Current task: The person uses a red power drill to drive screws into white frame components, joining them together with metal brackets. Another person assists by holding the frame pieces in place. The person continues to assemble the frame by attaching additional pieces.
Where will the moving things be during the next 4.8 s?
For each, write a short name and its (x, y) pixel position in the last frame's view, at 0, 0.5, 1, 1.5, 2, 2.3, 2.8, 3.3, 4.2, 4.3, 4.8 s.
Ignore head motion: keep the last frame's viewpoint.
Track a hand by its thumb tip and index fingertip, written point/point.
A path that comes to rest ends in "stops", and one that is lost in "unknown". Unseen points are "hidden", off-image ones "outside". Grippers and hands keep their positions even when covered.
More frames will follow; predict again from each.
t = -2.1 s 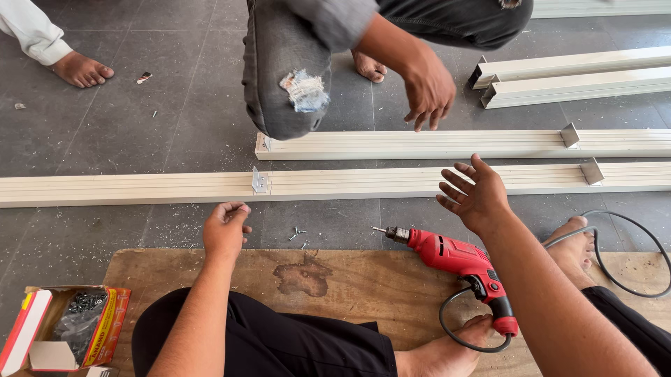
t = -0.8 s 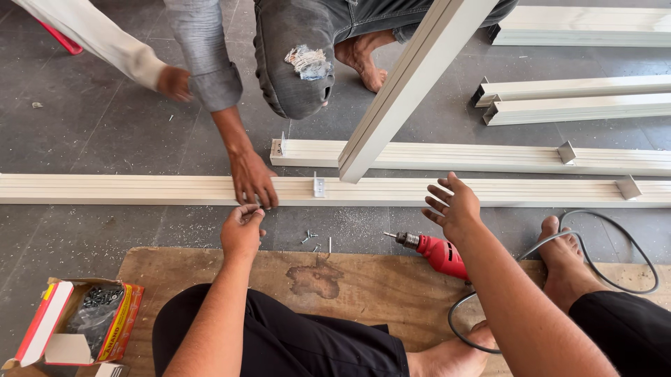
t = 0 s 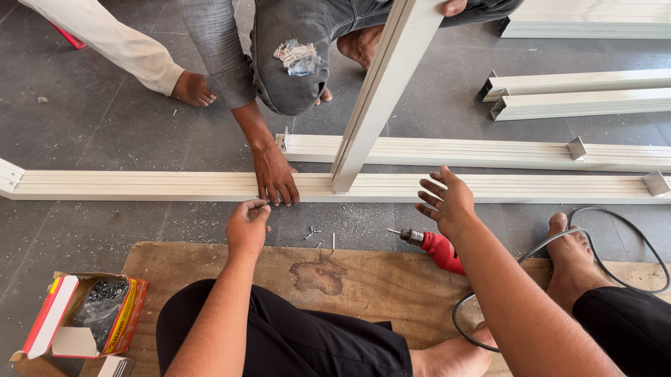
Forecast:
red power drill: (441, 250) (441, 250) (441, 250) (441, 250) (448, 250) (401, 241) (192, 245) (175, 165) (200, 171) stops
left hand: (269, 204)/(265, 201) (283, 209)/(277, 206) (285, 211)/(281, 208) (294, 217)/(287, 211) (293, 220)/(288, 214) (304, 230)/(298, 220) (233, 244)/(269, 233) (202, 206)/(215, 200) (205, 218)/(207, 212) stops
right hand: (445, 169)/(432, 176) (427, 171)/(415, 177) (414, 174)/(407, 180) (413, 233)/(425, 219) (422, 257)/(418, 234) (388, 246)/(384, 228) (274, 200)/(274, 158) (316, 217)/(316, 199) (325, 172)/(322, 170) stops

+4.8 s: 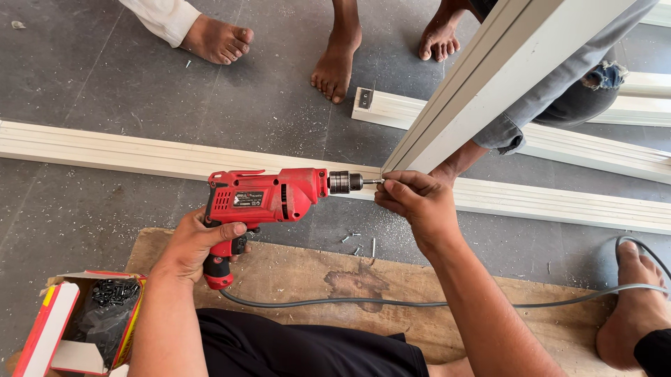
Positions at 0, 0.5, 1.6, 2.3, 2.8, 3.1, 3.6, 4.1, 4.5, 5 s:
red power drill: (264, 197) (253, 183) (269, 162) (273, 163) (281, 147) (261, 143) (278, 145) (290, 149) stops
small silver screw: (382, 181) (375, 171) (362, 159) (363, 161) (370, 164) (366, 154) (366, 167) (374, 176) stops
left hand: (244, 228)/(241, 215) (228, 217)/(227, 206) (245, 198)/(244, 195) (249, 199)/(245, 196) (256, 188)/(255, 189) (242, 194)/(260, 187) (249, 189)/(262, 184) (256, 190)/(268, 184) stops
right hand: (391, 182)/(385, 180) (339, 210)/(338, 196) (421, 198)/(423, 164) (389, 203)/(389, 185) (421, 178)/(399, 187) (405, 168)/(395, 165) (399, 175)/(392, 164) (397, 179)/(391, 167) stops

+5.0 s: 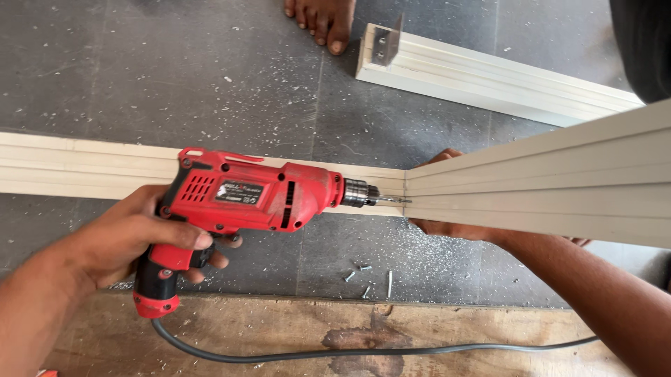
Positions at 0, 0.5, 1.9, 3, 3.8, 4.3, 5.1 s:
red power drill: (255, 196) (258, 187) (258, 188) (260, 195) (262, 195) (261, 195) (269, 193)
right hand: (425, 191)/(421, 172) (415, 205)/(414, 181) (414, 210)/(412, 185) (414, 215)/(411, 188) (416, 216)/(412, 190) stops

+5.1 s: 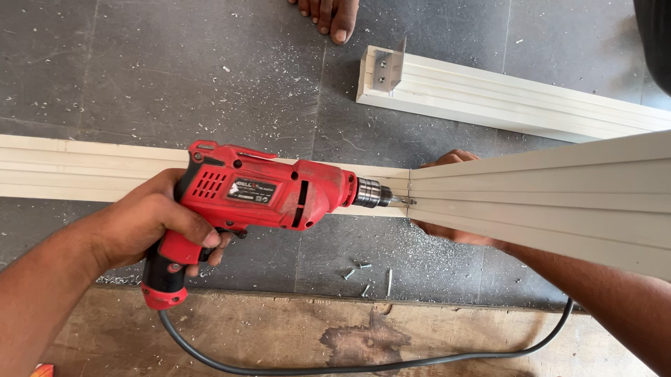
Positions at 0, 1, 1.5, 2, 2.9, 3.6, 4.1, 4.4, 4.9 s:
red power drill: (267, 191) (278, 196) (277, 197) (238, 228) (108, 230) (93, 226) (88, 225) (124, 212) (192, 199)
small silver screw: (365, 266) (365, 266) (365, 266) (360, 241) (348, 175) (313, 123) (325, 114) (341, 122) (381, 142)
left hand: (209, 241)/(232, 220) (224, 239)/(257, 210) (222, 246)/(255, 211) (172, 301)/(215, 241) (49, 332)/(113, 242) (39, 333)/(104, 234) (37, 332)/(104, 231) (66, 308)/(130, 223) (139, 281)/(187, 215)
right hand: (420, 218)/(417, 189) (421, 218)/(420, 187) (416, 217)/(419, 184) (378, 290)/(382, 263) (350, 208)/(341, 185) (324, 147)/(322, 127) (290, 175)/(303, 144) (443, 263)/(431, 258) (499, 232)/(497, 211)

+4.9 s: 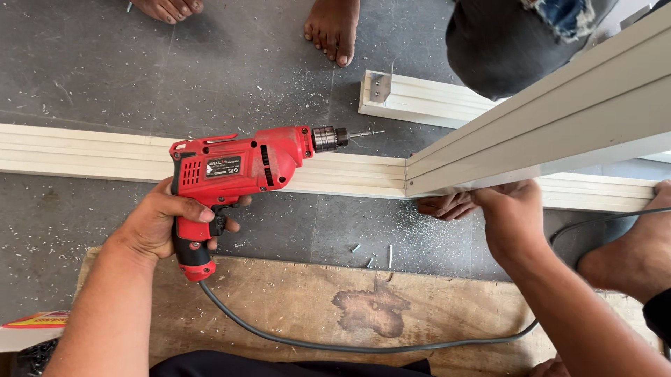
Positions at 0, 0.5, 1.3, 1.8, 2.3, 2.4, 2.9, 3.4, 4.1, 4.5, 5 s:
red power drill: (240, 165) (254, 169) (270, 167) (276, 168) (277, 170) (279, 170) (283, 172) (290, 169) (289, 169) (289, 155) (292, 149)
small silver screw: (376, 132) (386, 144) (395, 143) (401, 145) (398, 153) (399, 155) (401, 163) (403, 158) (399, 162) (395, 156) (392, 153)
left hand: (205, 216)/(234, 181) (217, 216)/(245, 184) (237, 210)/(263, 179) (243, 211)/(266, 180) (240, 211)/(264, 184) (240, 210)/(264, 182) (244, 210)/(269, 183) (251, 206)/(273, 181) (247, 206)/(274, 177) (248, 187)/(273, 174) (246, 172)/(263, 165)
right hand: (471, 195)/(469, 180) (449, 192)/(441, 181) (436, 216)/(431, 199) (437, 215)/(442, 173) (424, 179)/(406, 174) (425, 178)/(405, 176) (426, 182)/(408, 176) (418, 176)/(405, 171) (442, 171)/(420, 168) (418, 169)/(403, 166) (420, 173)/(413, 161)

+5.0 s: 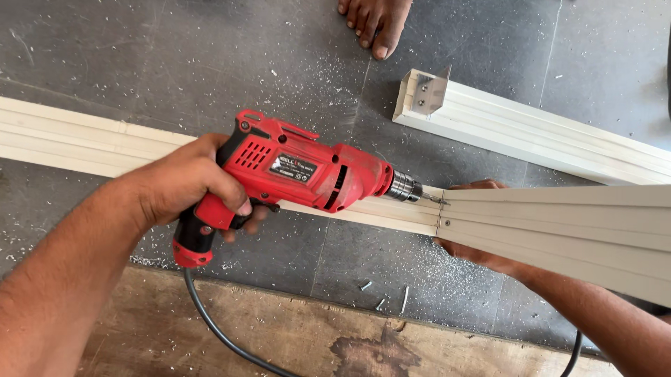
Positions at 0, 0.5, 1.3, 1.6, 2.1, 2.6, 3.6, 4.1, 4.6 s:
red power drill: (307, 173) (325, 171) (240, 185) (243, 190) (239, 189) (239, 187) (236, 186) (231, 185) (243, 186)
small silver screw: (441, 202) (456, 204) (445, 217) (440, 211) (432, 202) (406, 167) (411, 171) (408, 163) (415, 170)
left hand: (243, 202)/(268, 187) (263, 198)/(285, 188) (186, 244)/(229, 204) (188, 250)/(232, 209) (188, 250)/(230, 206) (185, 250)/(231, 206) (179, 251)/(229, 205) (179, 251)/(227, 204) (187, 246)/(233, 205)
right hand: (455, 205)/(450, 191) (468, 197)/(448, 195) (441, 321)/(496, 294) (426, 242)/(428, 211) (408, 201)/(407, 187) (411, 172)/(406, 151) (427, 170)/(422, 150) (420, 162)/(415, 128) (427, 292)/(416, 278)

